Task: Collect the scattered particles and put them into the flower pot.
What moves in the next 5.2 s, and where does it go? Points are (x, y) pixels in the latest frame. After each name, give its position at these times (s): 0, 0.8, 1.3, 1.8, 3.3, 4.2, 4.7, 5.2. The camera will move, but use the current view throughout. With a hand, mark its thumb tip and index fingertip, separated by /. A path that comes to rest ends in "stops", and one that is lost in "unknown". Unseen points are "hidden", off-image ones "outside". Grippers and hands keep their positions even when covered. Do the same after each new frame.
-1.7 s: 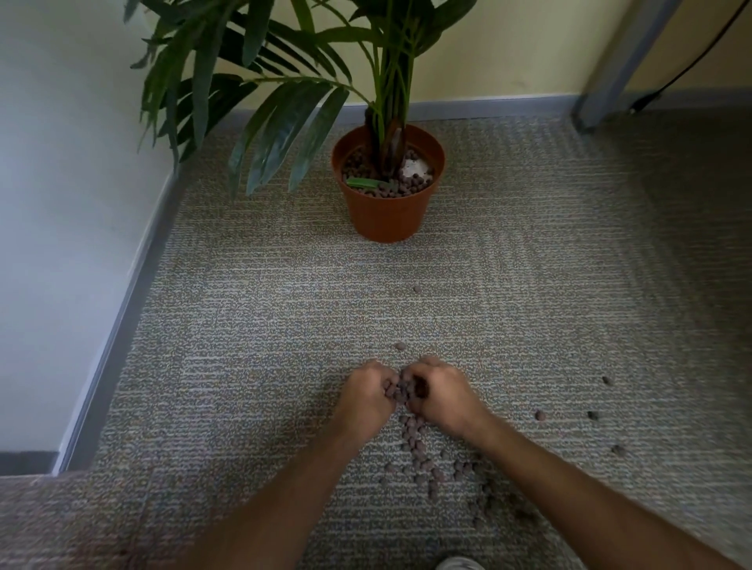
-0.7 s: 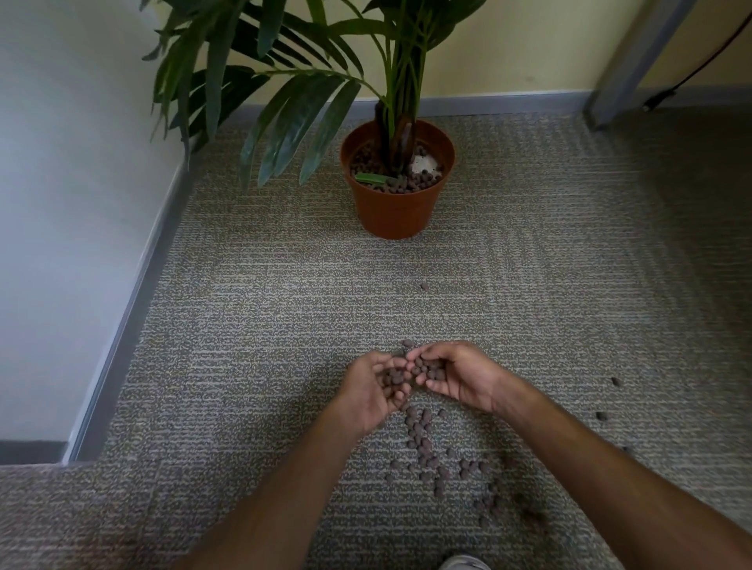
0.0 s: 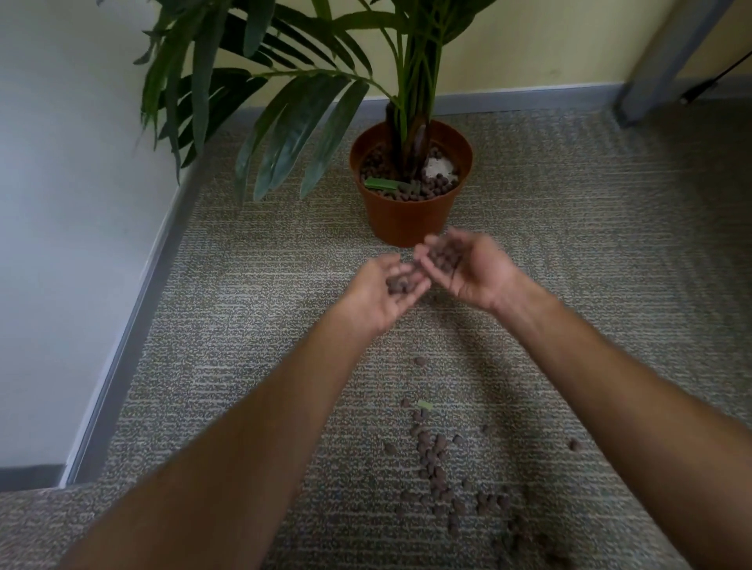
brown clay pebbles: (423, 268) (434, 462) (434, 462) (434, 462) (429, 436) (434, 417) (388, 261) (423, 183)
left hand: (400, 258)/(418, 266) (375, 136)/(400, 157) (392, 302)/(394, 278) (394, 336)/(402, 318) (422, 461)/(424, 445) (416, 410)/(425, 420) (391, 244)/(397, 244) (386, 164)/(399, 172)
right hand: (447, 231)/(428, 240) (470, 178)/(457, 170) (416, 326)/(421, 312) (407, 348)/(407, 321) (431, 463)/(427, 437) (452, 395)/(440, 402) (451, 189)/(442, 186) (451, 158)/(439, 153)

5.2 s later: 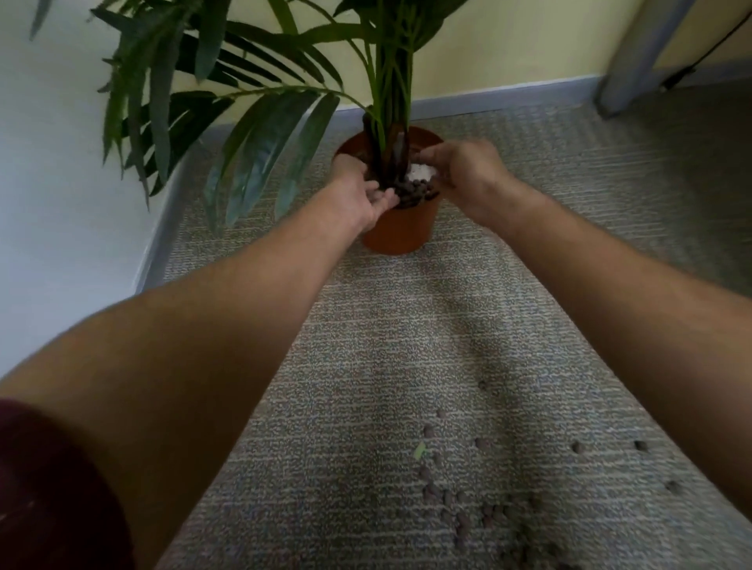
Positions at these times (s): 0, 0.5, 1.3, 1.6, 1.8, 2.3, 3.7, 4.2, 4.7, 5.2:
brown clay pebbles: (405, 190) (486, 511) (486, 511) (486, 511) (478, 508) (488, 499) (477, 472) (460, 437) (436, 346) (405, 187)
left hand: (366, 175)/(380, 182) (394, 214)/(405, 223) (474, 503)/(470, 464) (473, 524)/(441, 452) (465, 569)/(446, 473) (475, 565)/(475, 479) (487, 516)/(492, 499) (450, 462)/(457, 446) (420, 348)/(424, 339) (392, 183)/(392, 174)
right hand: (430, 165)/(417, 161) (592, 355)/(586, 356) (634, 437)/(651, 403) (548, 475)/(539, 454) (540, 530)/(526, 458) outside/(545, 505) (487, 516)/(481, 479) (477, 464)/(469, 445) (457, 331)/(456, 322) (421, 173)/(418, 170)

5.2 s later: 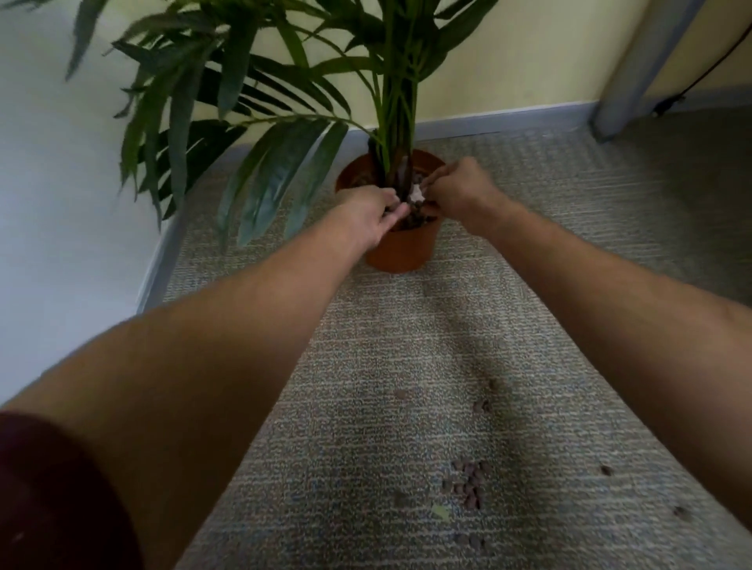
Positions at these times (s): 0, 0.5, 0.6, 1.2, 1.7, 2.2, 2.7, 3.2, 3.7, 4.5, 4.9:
brown clay pebbles: (408, 208) (407, 208) (468, 482) (468, 482) (468, 482) (469, 480) (452, 474) (449, 461) (450, 417) (400, 211) (453, 525)
left hand: (396, 205)/(396, 196) (379, 187)/(395, 175) (363, 196)/(379, 182) (344, 299)/(346, 266) (331, 292)/(331, 290) (381, 351)/(383, 356) (437, 452)/(444, 455) (448, 481)/(453, 466) (437, 433)/(441, 413) (388, 216)/(392, 198) (395, 324)/(397, 293)
right hand: (425, 195)/(422, 193) (434, 195)/(415, 188) (446, 197)/(434, 197) (443, 310)/(431, 303) (470, 386)/(468, 379) (472, 493)/(477, 454) (473, 488)/(463, 463) (462, 493)/(448, 471) (467, 434)/(436, 413) (429, 209)/(405, 192) (480, 280)/(461, 252)

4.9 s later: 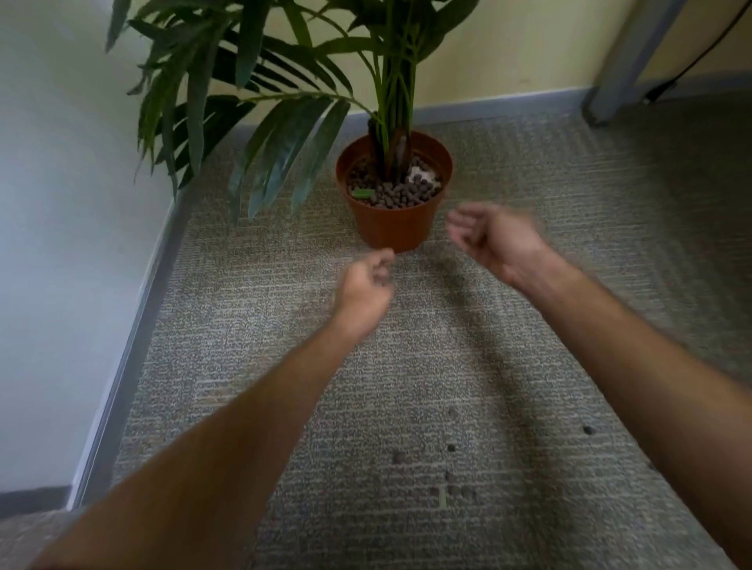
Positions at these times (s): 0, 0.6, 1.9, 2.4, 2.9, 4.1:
brown clay pebbles: (447, 476) (439, 479) (453, 488) (425, 463) (462, 471) (409, 185)
left hand: (394, 296)/(395, 267) (445, 509)/(436, 470) (458, 491)/(446, 487) (436, 450)/(442, 450) (470, 487)/(479, 488) (395, 173)/(400, 170)
right hand: (474, 254)/(456, 228) (447, 489)/(440, 456) (455, 491)/(450, 480) (573, 431)/(571, 426) (604, 437)/(598, 426) (433, 182)/(437, 175)

